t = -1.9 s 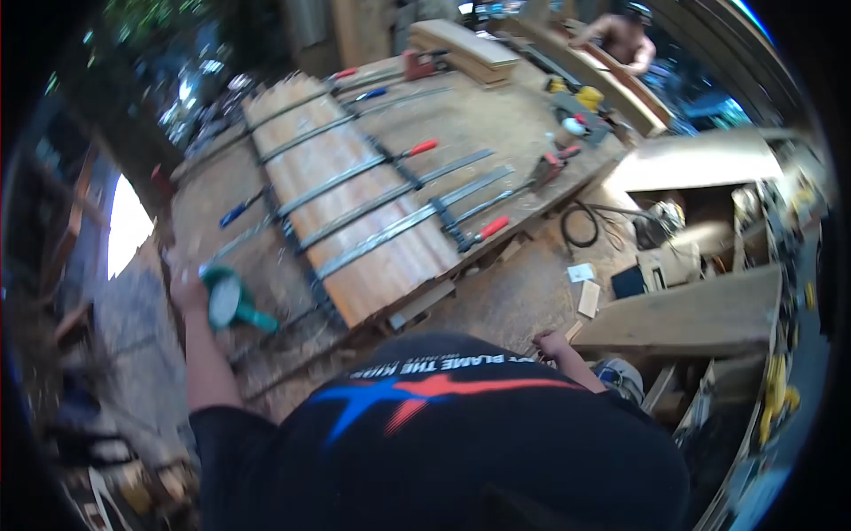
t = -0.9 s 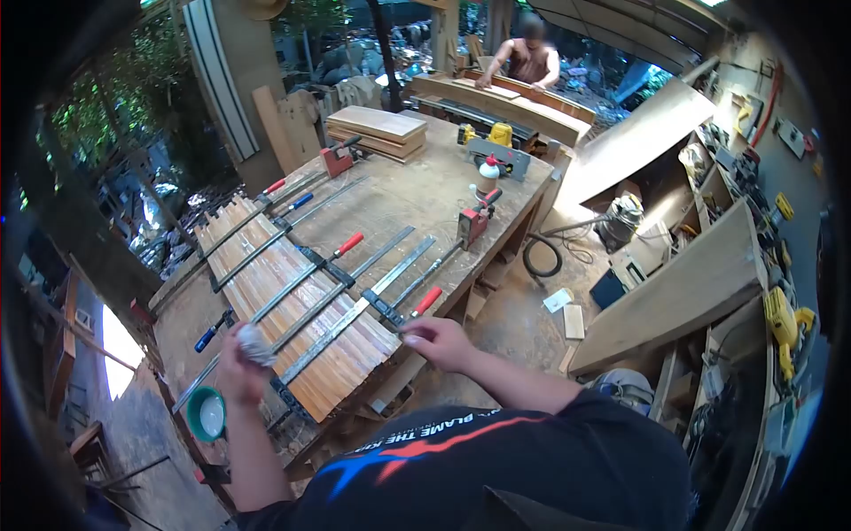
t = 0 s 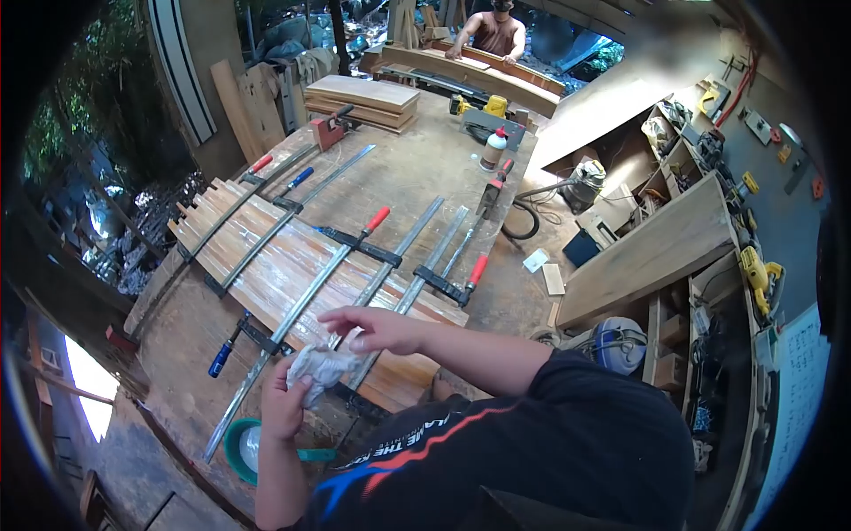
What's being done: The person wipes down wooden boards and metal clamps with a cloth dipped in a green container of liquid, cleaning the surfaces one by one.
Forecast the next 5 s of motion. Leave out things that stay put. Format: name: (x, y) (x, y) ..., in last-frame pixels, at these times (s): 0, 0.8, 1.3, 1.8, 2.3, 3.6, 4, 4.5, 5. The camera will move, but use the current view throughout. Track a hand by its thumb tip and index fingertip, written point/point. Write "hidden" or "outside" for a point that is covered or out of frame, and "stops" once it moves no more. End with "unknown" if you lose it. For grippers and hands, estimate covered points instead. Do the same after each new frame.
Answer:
white cloth: (319, 368) (288, 246) (305, 229) (277, 249) (232, 299) (324, 205) (288, 222) (256, 254) (253, 259)
left hand: (312, 378)/(313, 357) (246, 303)/(221, 311) (232, 325)/(230, 337) (237, 325)/(235, 338) stops
right hand: (354, 365)/(322, 329) (297, 244)/(298, 221) (285, 249)/(291, 229) (278, 254)/(273, 245) (239, 302)/(227, 294) (303, 237)/(303, 231) (283, 244)/(288, 239) (257, 271)/(257, 268) (291, 237)/(293, 232)

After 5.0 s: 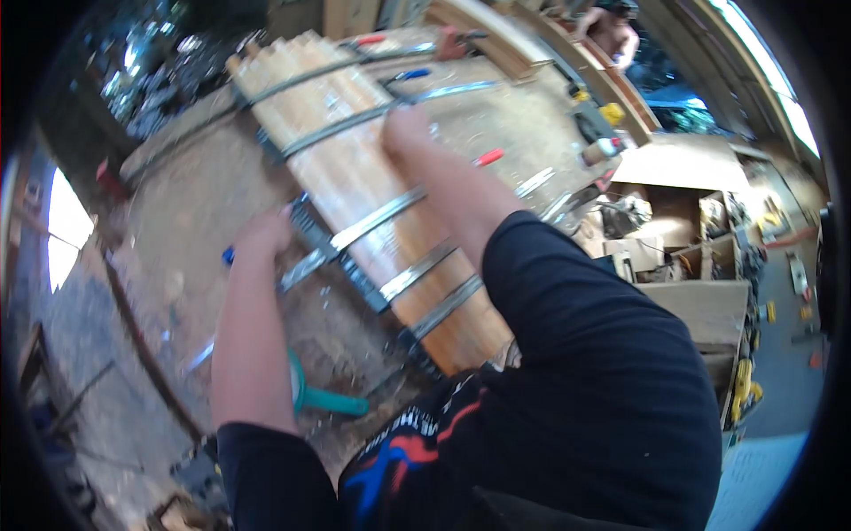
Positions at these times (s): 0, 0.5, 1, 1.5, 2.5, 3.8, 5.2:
white cloth: (339, 135) (330, 140) (393, 114) (305, 149) (404, 106) (494, 130) (417, 160)
right hand: (393, 130)/(395, 126) (324, 157)/(323, 152) (397, 126)/(400, 126) (326, 161)/(325, 161) (405, 116)/(407, 115) (505, 143)/(502, 123) (414, 176)/(407, 166)

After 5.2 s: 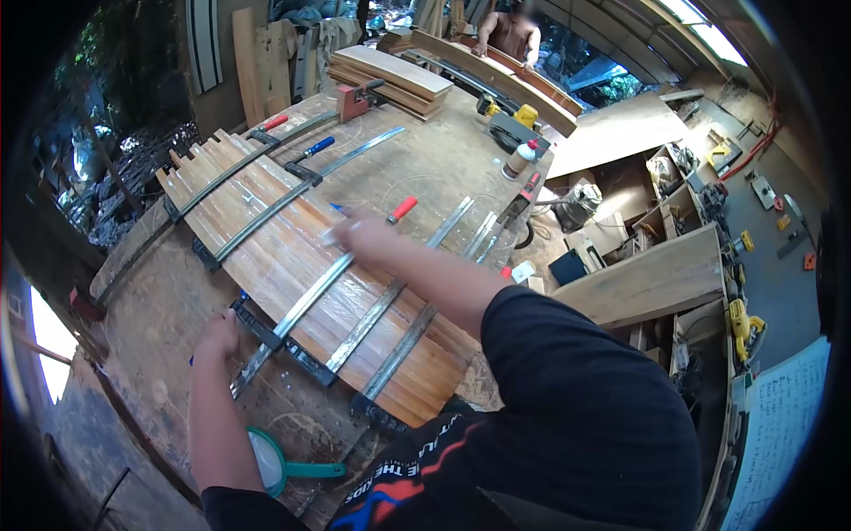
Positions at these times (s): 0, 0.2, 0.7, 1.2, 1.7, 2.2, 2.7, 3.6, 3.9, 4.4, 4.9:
white cloth: (330, 236) (325, 236) (328, 236) (329, 221) (370, 299) (587, 301) (598, 296) (590, 264) (601, 260) (616, 227) (550, 272)
left hand: (229, 310)/(222, 320) (231, 311)/(223, 321) (231, 308)/(225, 320) (230, 308)/(222, 320) (227, 310)/(209, 307) (498, 228)/(474, 179) (778, 264)/(788, 225) (726, 268)/(739, 221) (722, 263)/(736, 212) (731, 270)/(753, 217) (575, 314)/(539, 268)
right hand: (330, 252)/(322, 245) (323, 263)/(316, 260) (328, 260)/(323, 254) (334, 235)/(330, 230) (380, 308)/(365, 276) (595, 297)/(592, 271) (606, 293)/(601, 273) (598, 259)/(587, 239) (608, 257)/(599, 239) (628, 225)/(621, 202) (566, 267)/(547, 250)

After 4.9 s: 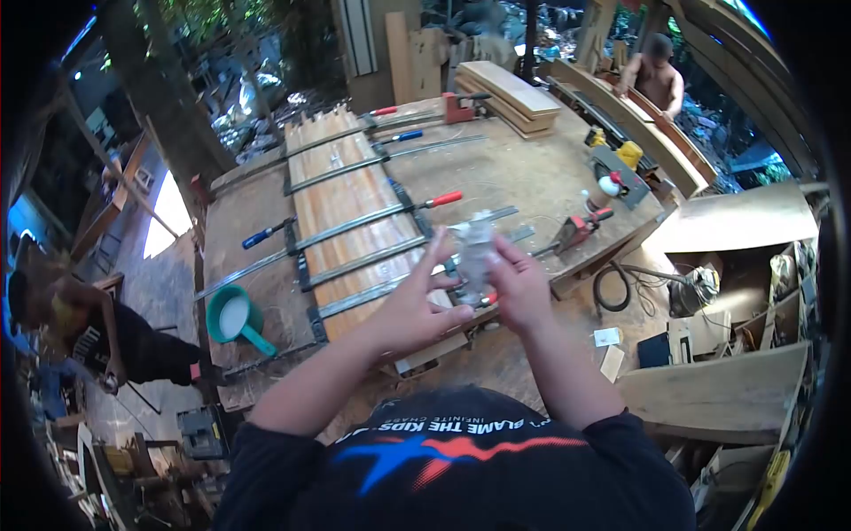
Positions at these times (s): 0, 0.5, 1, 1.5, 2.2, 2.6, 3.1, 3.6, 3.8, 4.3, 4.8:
white cloth: (475, 255) (332, 218) (327, 211) (325, 218) (354, 213) (351, 186) (364, 187) (370, 194) (365, 173) (375, 174) (360, 173)
left hand: (459, 297)/(438, 233) (333, 205)/(328, 207) (328, 220)/(324, 201) (320, 222)/(318, 206) (349, 214)/(355, 198) (359, 196)/(364, 183) (380, 200)/(387, 186) (377, 199)/(388, 192) (369, 185)/(377, 177) stops
right hand: (493, 255)/(483, 234) (437, 249)/(444, 240) (438, 255)/(446, 243) (440, 257)/(445, 247) stops

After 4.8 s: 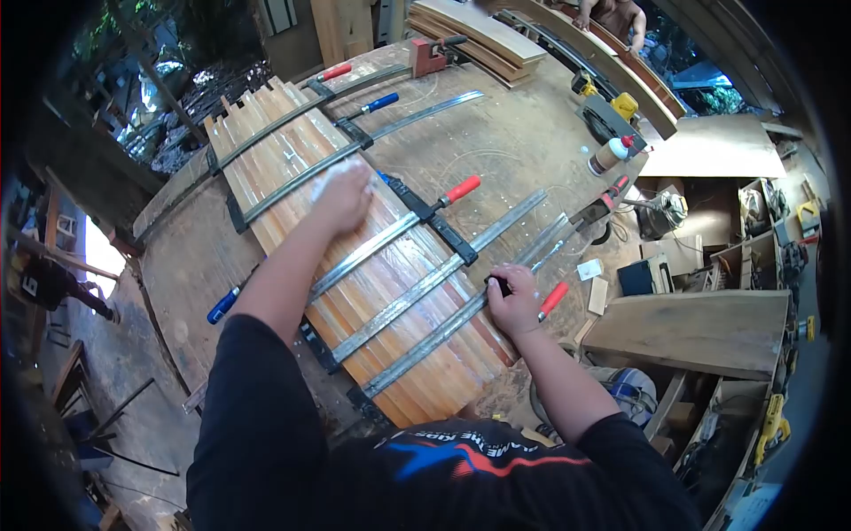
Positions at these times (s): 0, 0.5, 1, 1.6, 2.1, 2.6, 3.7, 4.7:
white cloth: (340, 177) (365, 192) (332, 228) (347, 225) (357, 181) (313, 212) (304, 211) (299, 217)
left hand: (369, 195)/(371, 179) (378, 207)/(381, 189) (348, 249)/(364, 229) (350, 239)/(358, 226) (357, 180)/(356, 162) (317, 218)/(314, 195) (314, 213)/(304, 196) (304, 221)/(294, 205)

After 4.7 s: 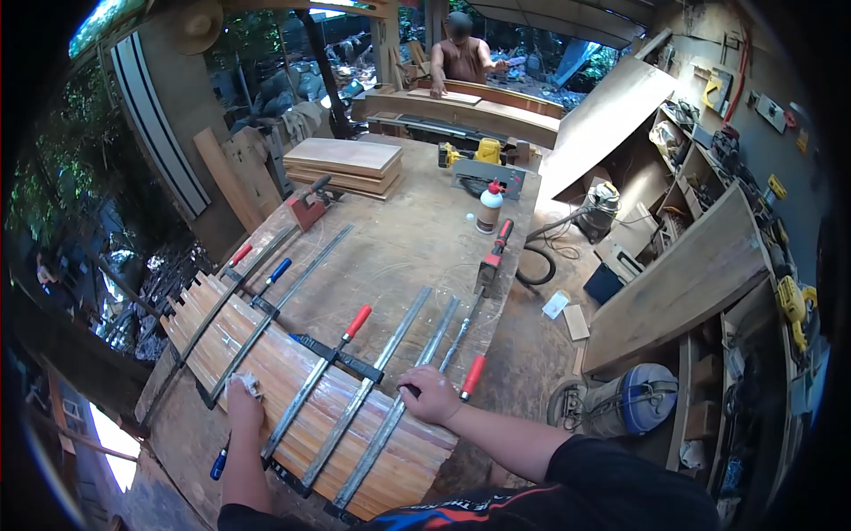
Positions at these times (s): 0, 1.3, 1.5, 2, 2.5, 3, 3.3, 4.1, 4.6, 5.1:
white cloth: (246, 386) (234, 318) (231, 309) (247, 313) (254, 371) (281, 472) outside outside outside outside
left hand: (250, 388)/(240, 378) (251, 317)/(247, 307) (242, 308)/(235, 298) (250, 313)/(250, 305) (221, 338)/(221, 335) (269, 475)/(263, 461) outside unknown
right hand: (405, 390)/(403, 383) (399, 387)/(398, 382) (399, 388)/(397, 382) (401, 387)/(398, 381) (402, 385)/(400, 380) (405, 399)/(402, 390) outside outside outside outside

